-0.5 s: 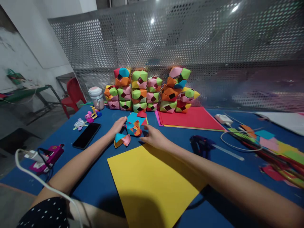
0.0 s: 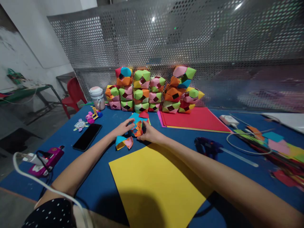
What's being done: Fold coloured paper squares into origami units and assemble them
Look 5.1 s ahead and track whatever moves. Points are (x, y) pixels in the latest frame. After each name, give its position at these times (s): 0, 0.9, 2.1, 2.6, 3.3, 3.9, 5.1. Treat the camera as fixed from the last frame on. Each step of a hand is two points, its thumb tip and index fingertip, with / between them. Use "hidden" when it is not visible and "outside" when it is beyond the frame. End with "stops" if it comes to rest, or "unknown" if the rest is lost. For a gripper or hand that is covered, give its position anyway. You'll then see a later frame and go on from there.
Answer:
yellow paper sheet: (157, 184) (157, 184) (157, 184) (157, 184) (157, 184) (157, 184) (167, 181)
blue, red and orange origami ball: (138, 129) (137, 128) (129, 125) (128, 117) (132, 122) stops
partly assembled multicolour origami piece: (124, 143) (124, 143) (124, 143) (124, 143) (124, 143) (124, 134) (124, 135)
left hand: (135, 126)/(135, 119) (135, 130)/(136, 121) (129, 113)/(132, 112) (134, 117)/(132, 108) (123, 121)/(122, 118) (123, 137)/(123, 123) (127, 174)/(130, 159)
right hand: (137, 139)/(138, 125) (135, 137)/(135, 124) (129, 124)/(132, 123) (142, 135)/(144, 129) (156, 160)/(149, 153) (124, 140)/(124, 133) outside/(144, 224)

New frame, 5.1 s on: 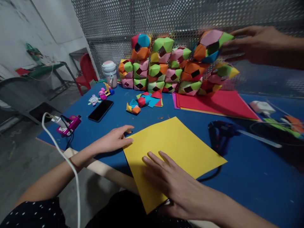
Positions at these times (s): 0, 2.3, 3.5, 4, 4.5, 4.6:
yellow paper sheet: (169, 152) (157, 158) (152, 155) (151, 146) (156, 149) (159, 149)
left hand: (133, 140)/(136, 129) (140, 119)/(142, 119) (123, 159)/(128, 159) (120, 144)/(120, 127) (115, 144)/(124, 140) (114, 144)/(121, 143)
right hand: (164, 210)/(143, 174) (158, 191)/(154, 191) (152, 142)/(141, 130) (144, 121)/(140, 123) (155, 143)/(145, 145) (158, 147)/(147, 149)

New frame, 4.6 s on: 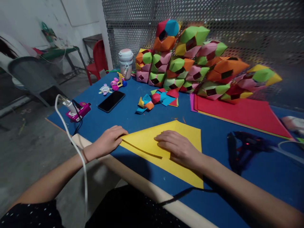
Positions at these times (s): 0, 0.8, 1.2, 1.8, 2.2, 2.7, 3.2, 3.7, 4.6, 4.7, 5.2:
yellow paper sheet: (167, 149) (175, 148) (175, 149) (176, 149) (176, 148) (176, 148) (175, 147) (175, 147) (175, 149) (175, 148) (173, 146)
left hand: (122, 136)/(130, 136) (125, 124)/(127, 127) (122, 125)/(125, 127) (126, 125)/(125, 127) (126, 125)/(126, 127) (126, 125)/(126, 127) (142, 135)/(146, 132) (146, 147)/(142, 131) (150, 149)/(136, 136) stops
right hand: (170, 146)/(158, 147) (168, 151)/(159, 147) (169, 152)/(160, 148) (168, 154)/(160, 149) (168, 155)/(161, 149) (168, 158)/(160, 150) (164, 160)/(159, 152) (166, 161)/(160, 152) (168, 161)/(160, 153) (166, 160)/(160, 153) (153, 137)/(149, 127)

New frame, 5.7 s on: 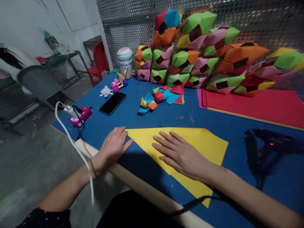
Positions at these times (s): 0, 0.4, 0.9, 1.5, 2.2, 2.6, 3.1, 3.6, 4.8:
left hand: (133, 141)/(129, 135) (127, 131)/(127, 134) (124, 130)/(128, 131) (127, 130)/(128, 132) (123, 126)/(129, 126) (147, 144)/(139, 139) (156, 155)/(149, 136) (158, 157)/(149, 138) (162, 164)/(154, 138)
right hand: (162, 156)/(153, 144) (164, 157)/(152, 147) (164, 158)/(153, 147) (164, 157)/(153, 147) (163, 157)/(152, 147) (163, 157)/(152, 146) (160, 155)/(153, 141) (176, 150)/(178, 131) (176, 166)/(169, 143)

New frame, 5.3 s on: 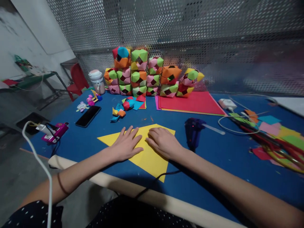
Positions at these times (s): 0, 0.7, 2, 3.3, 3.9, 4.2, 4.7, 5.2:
yellow paper sheet: (145, 146) (138, 141) (138, 151) (142, 137) stops
left hand: (143, 150)/(141, 138) (137, 119)/(140, 117) (110, 155)/(121, 151) (116, 140)/(113, 145) (117, 142)/(113, 145) (116, 143)/(114, 142) (116, 143)/(116, 141) (117, 143)/(118, 143)
right hand: (148, 139)/(149, 137) (152, 118)/(155, 106) (160, 154)/(150, 153) (161, 149)/(167, 155) stops

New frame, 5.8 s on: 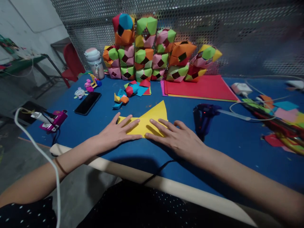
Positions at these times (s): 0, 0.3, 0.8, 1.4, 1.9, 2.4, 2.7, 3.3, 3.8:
yellow paper sheet: (147, 124) (147, 124) (147, 125) (150, 123) (152, 112) stops
red and black utility knife: hidden hidden (281, 123) (281, 123) (281, 123) (279, 124) (279, 124) (239, 130) (203, 135)
left hand: (127, 135)/(143, 136) (125, 135)/(140, 137) (110, 142)/(126, 138) (121, 146)/(124, 140) (116, 145)/(118, 137) (120, 142)/(126, 132) (119, 149)/(126, 136) (143, 122)/(142, 112) (138, 120)/(137, 108)
right hand: (167, 137)/(148, 134) (163, 139)/(148, 137) (177, 142)/(165, 135) (159, 154)/(155, 140) (176, 151)/(168, 140) (288, 108)/(290, 117) (268, 117)/(276, 120) unknown

